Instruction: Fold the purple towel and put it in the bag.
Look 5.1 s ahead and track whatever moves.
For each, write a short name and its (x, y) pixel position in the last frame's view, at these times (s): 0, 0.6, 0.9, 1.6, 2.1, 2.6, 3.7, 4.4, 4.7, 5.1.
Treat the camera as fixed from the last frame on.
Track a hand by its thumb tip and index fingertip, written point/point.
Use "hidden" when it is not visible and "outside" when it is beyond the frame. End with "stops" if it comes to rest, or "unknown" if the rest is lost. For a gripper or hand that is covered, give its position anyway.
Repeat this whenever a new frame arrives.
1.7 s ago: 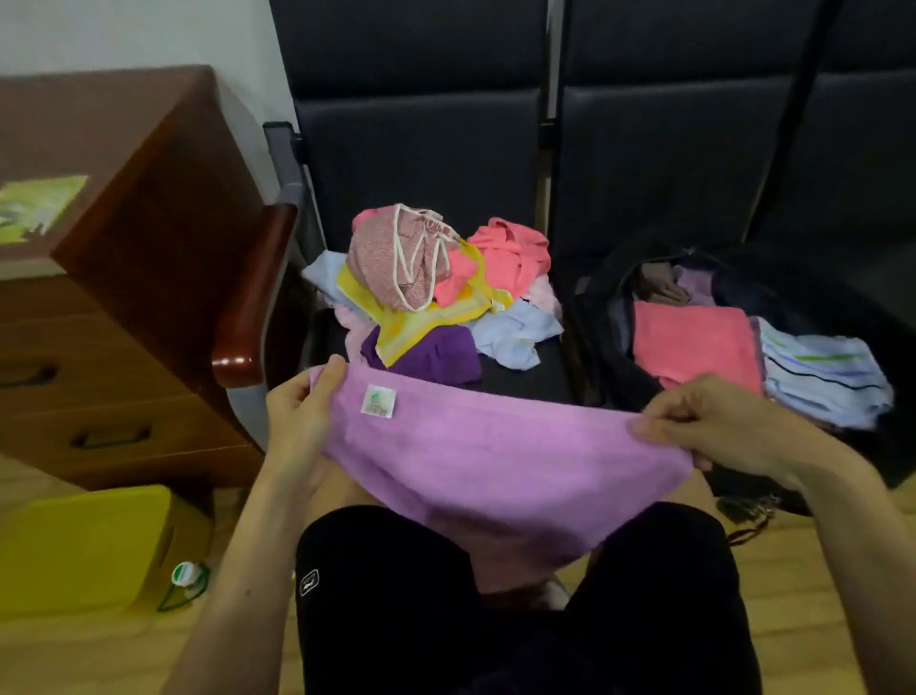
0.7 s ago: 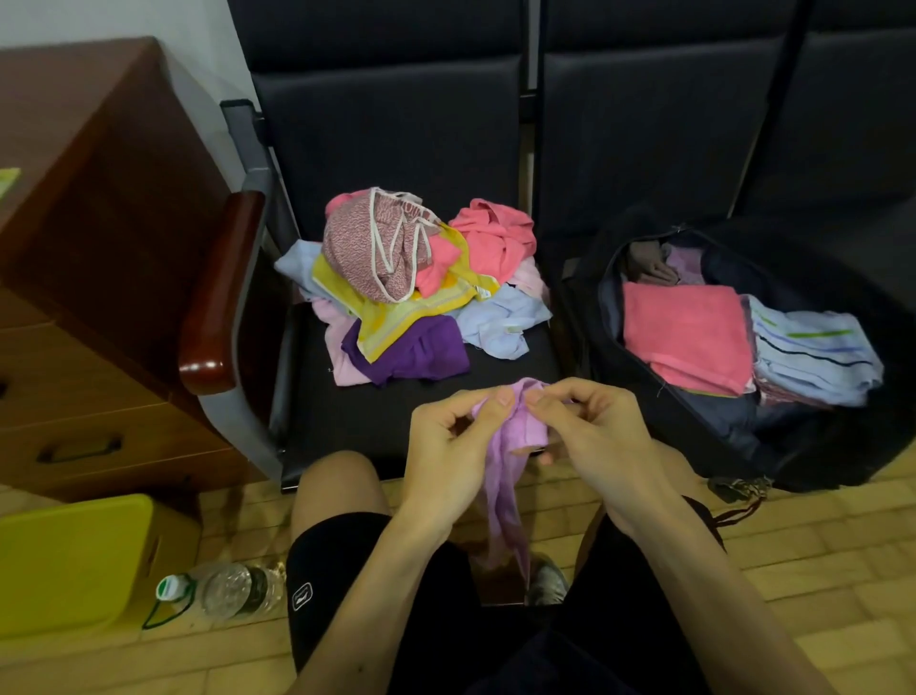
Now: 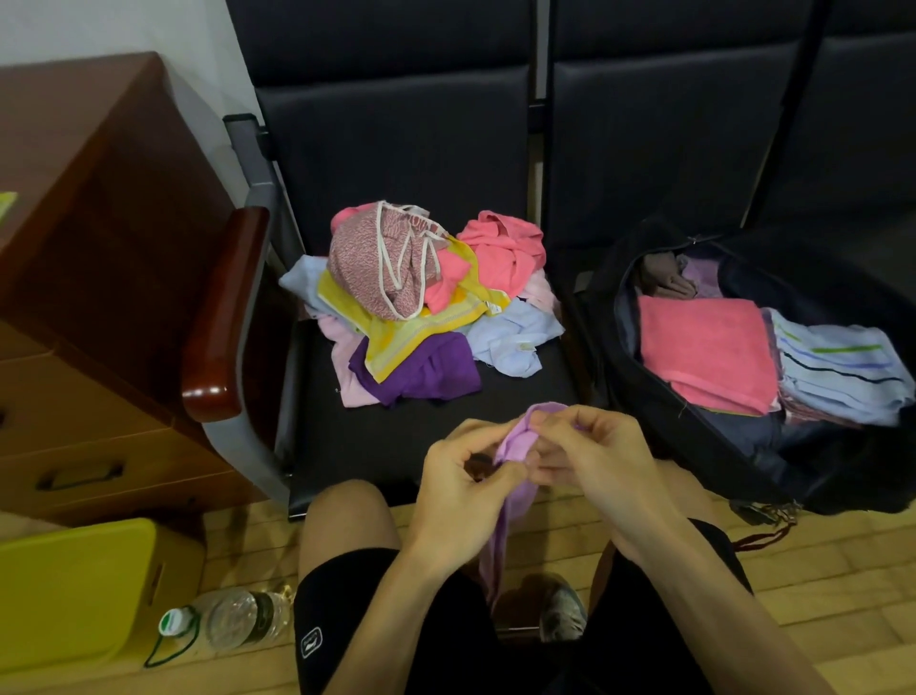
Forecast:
light purple towel: (515, 473) (527, 447) (520, 438) (538, 430) (503, 456) (568, 417) (554, 460) (533, 387) (525, 404) (525, 410)
left hand: (527, 460)/(540, 424) (516, 383)/(545, 395) (452, 362)/(469, 380) (495, 327)/(517, 345) (406, 328)/(423, 333) (459, 392)/(506, 405) (474, 347)/(497, 356) (467, 349)/(472, 282) (455, 336)/(449, 289) (461, 349)/(454, 330)
right hand: (531, 415)/(523, 437) (548, 450)/(561, 382) (559, 402)/(586, 393) (587, 428)/(570, 427) (566, 475)/(547, 459) (656, 328)/(619, 312) (620, 376)/(591, 379) (608, 333)/(599, 266) (603, 321)/(598, 275) (611, 331)/(605, 321)

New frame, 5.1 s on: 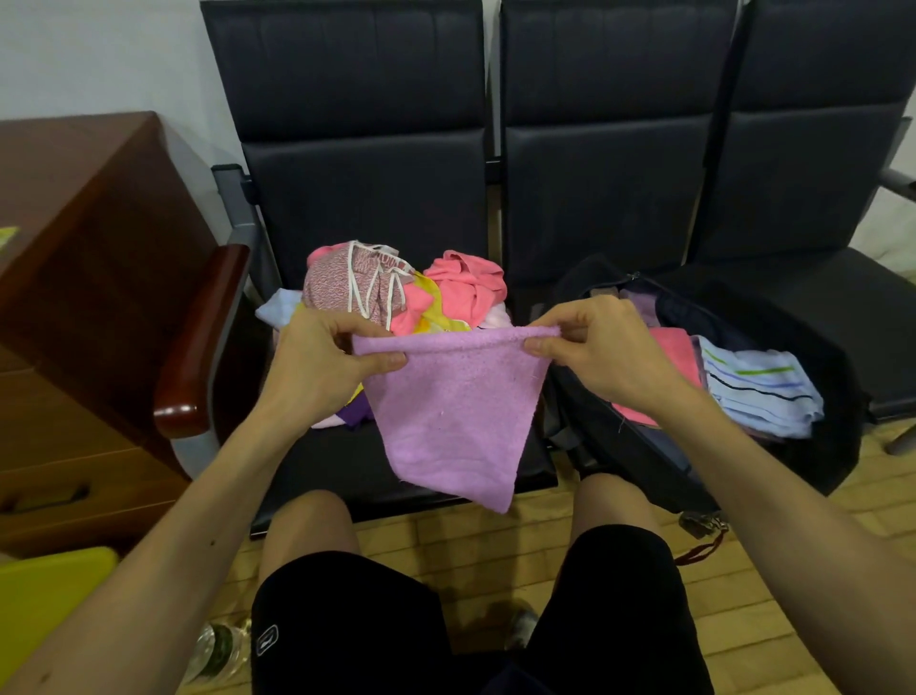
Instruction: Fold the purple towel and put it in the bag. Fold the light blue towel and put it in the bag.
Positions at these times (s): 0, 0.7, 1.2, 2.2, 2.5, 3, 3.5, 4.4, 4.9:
light purple towel: (455, 408) (456, 413) (492, 469) (442, 341) (437, 309) (432, 338) (424, 351) (650, 360) (642, 365)
left hand: (401, 357)/(394, 340) (394, 291)/(394, 288) (361, 364)/(437, 380) (388, 294)/(368, 232) (381, 271)/(361, 221) (381, 282)/(369, 266) (411, 222)/(412, 229) (624, 336)/(618, 325) (609, 347)/(599, 339)
right hand: (525, 341)/(521, 333) (483, 464)/(474, 454) (523, 389)/(491, 392) (503, 316)/(506, 261) (513, 267)/(510, 236) (514, 266)/(528, 277) (464, 360)/(471, 325) (678, 342)/(682, 337) (670, 354)/(692, 345)

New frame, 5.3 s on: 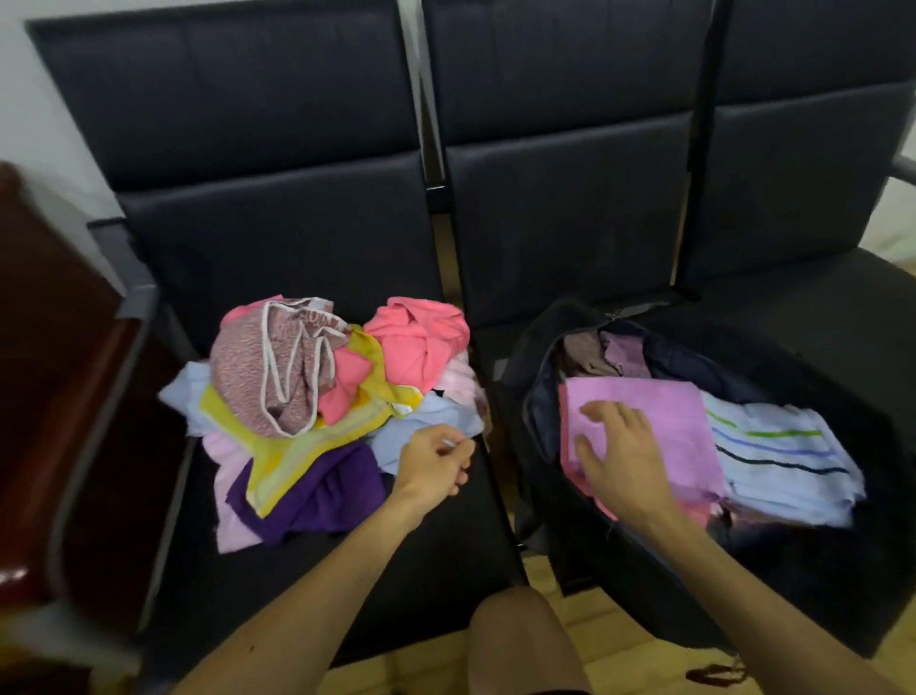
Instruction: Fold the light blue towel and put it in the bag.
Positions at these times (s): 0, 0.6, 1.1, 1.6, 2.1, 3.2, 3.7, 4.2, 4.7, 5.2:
light blue towel: (418, 430) (422, 435) (419, 456) (352, 447) (120, 295) outside outside (191, 675) outside outside
left hand: (467, 445)/(467, 449) (413, 472)/(409, 464) (407, 444)/(398, 446) (312, 310)/(319, 319) unknown
right hand: (585, 440)/(587, 419) (424, 462)/(427, 436) (413, 435)/(425, 446) (226, 246)/(282, 299) (121, 424)/(205, 252) unknown

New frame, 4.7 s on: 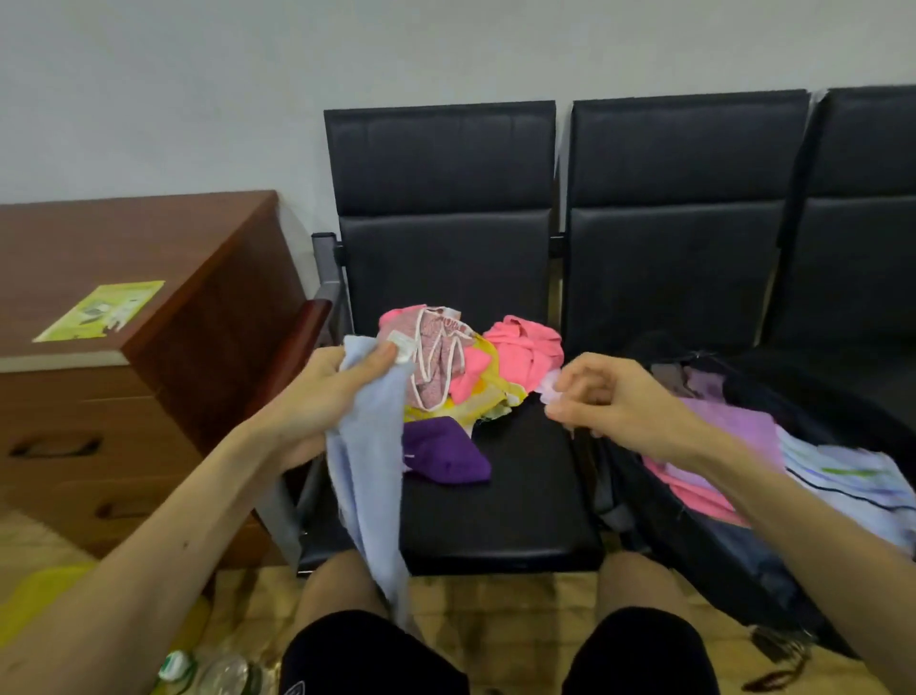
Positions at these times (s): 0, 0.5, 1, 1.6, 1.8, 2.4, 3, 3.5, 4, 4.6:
light blue towel: (369, 459) (406, 437) (458, 446) (495, 464) (497, 487) (494, 502) (480, 537) (489, 544) (481, 521) (500, 459)
left hand: (397, 343)/(403, 374) (437, 299)/(436, 334) (472, 321)/(470, 356) (369, 369)/(376, 380) (355, 405)/(373, 421) (368, 428)/(375, 433) (447, 462)/(491, 487) (489, 484)/(494, 498) (475, 459)/(491, 466) (437, 367)/(447, 381)
right hand: (544, 414)/(556, 399) (461, 453)/(462, 429) (476, 465)/(458, 432) (605, 394)/(610, 410) (608, 407)/(610, 425) (608, 429)/(596, 441) (503, 483)/(502, 516) (501, 481)/(495, 515) (519, 454)/(488, 467) (561, 376)/(565, 376)

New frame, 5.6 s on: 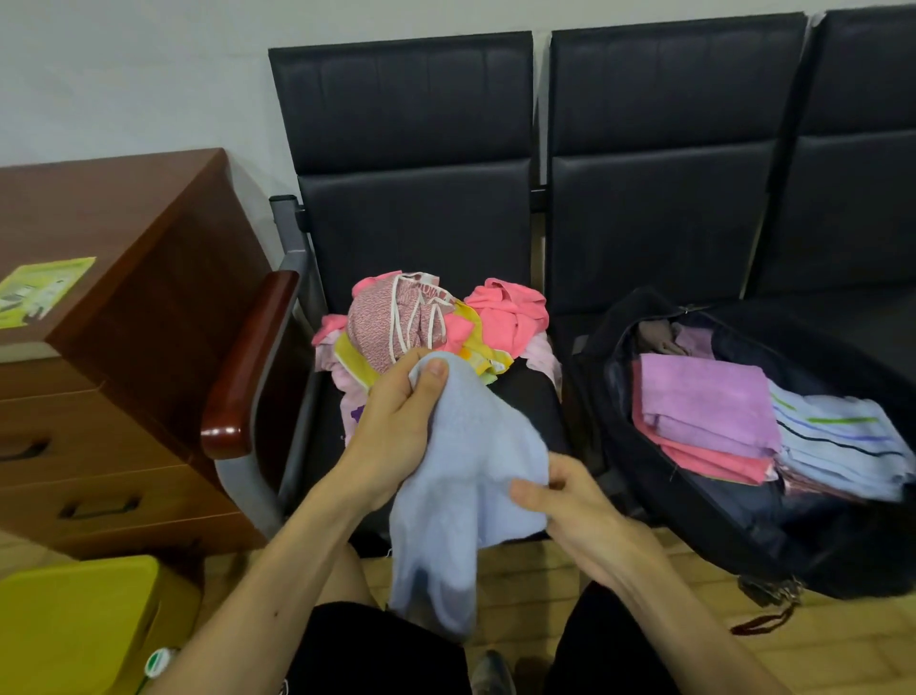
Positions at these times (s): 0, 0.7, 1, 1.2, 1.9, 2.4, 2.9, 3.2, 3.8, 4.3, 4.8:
light blue towel: (461, 473) (513, 504) (526, 474) (526, 490) (468, 509) (484, 481) (464, 451) (463, 451) (470, 463) (477, 464) (489, 528)
left hand: (439, 354)/(458, 376) (411, 399)/(430, 410) (435, 448)/(491, 473) (478, 503)/(491, 528) (445, 430)/(463, 429) (418, 396)/(421, 388) (399, 378)/(404, 327) (401, 369)/(405, 337) (410, 376)/(401, 379) (413, 346)/(427, 354) (406, 389)/(419, 404)
right hand: (494, 495)/(486, 480) (562, 415)/(529, 417) (576, 372)/(541, 371) (600, 383)/(550, 364) (533, 445)/(513, 428) (556, 379)/(547, 378) (547, 365)/(545, 334) (542, 361)/(540, 323) (557, 367)/(560, 368) (560, 421)/(529, 419) (521, 476)/(485, 472)

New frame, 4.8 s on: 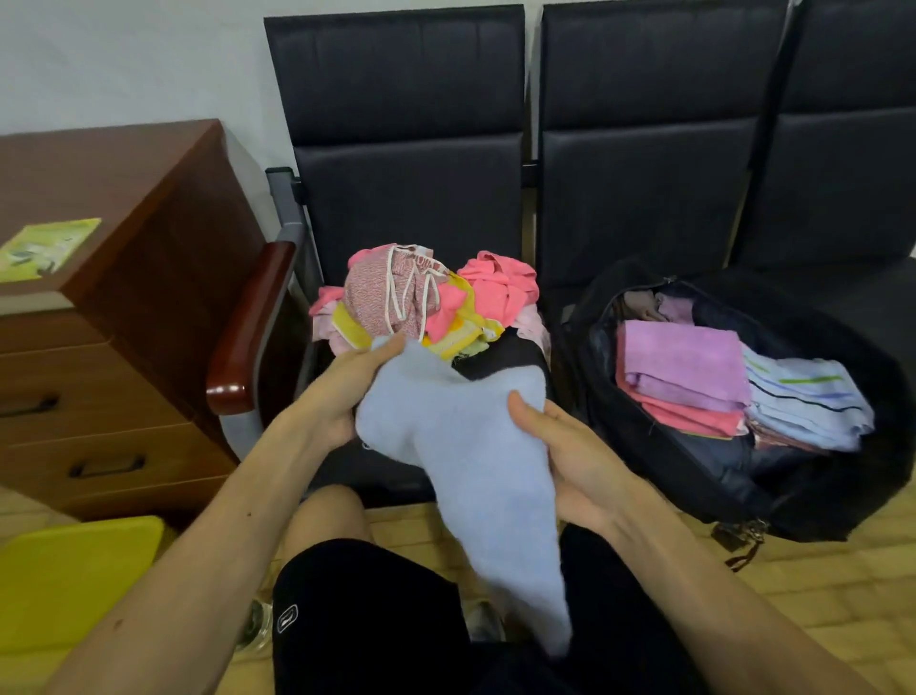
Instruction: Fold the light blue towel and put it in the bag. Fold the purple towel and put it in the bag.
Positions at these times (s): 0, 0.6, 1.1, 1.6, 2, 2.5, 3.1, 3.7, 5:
light blue towel: (479, 451) (487, 481) (463, 401) (474, 390) (470, 397) (452, 387) (638, 398) (799, 414) (811, 361)
left hand: (404, 334)/(416, 349) (456, 414)/(407, 361) (419, 342)/(413, 302) (423, 366)/(425, 324) (419, 360)/(423, 345) (433, 306)/(438, 299) (541, 320)/(581, 336) (760, 388)/(752, 376) (550, 367)/(551, 363)
right hand: (508, 397)/(476, 398) (511, 431)/(529, 387) (522, 381)/(522, 334) (531, 344)/(533, 302) (531, 347)/(534, 335) (478, 465)/(489, 395) (694, 340)/(648, 344) (835, 398)/(835, 394) (609, 370)/(608, 365)

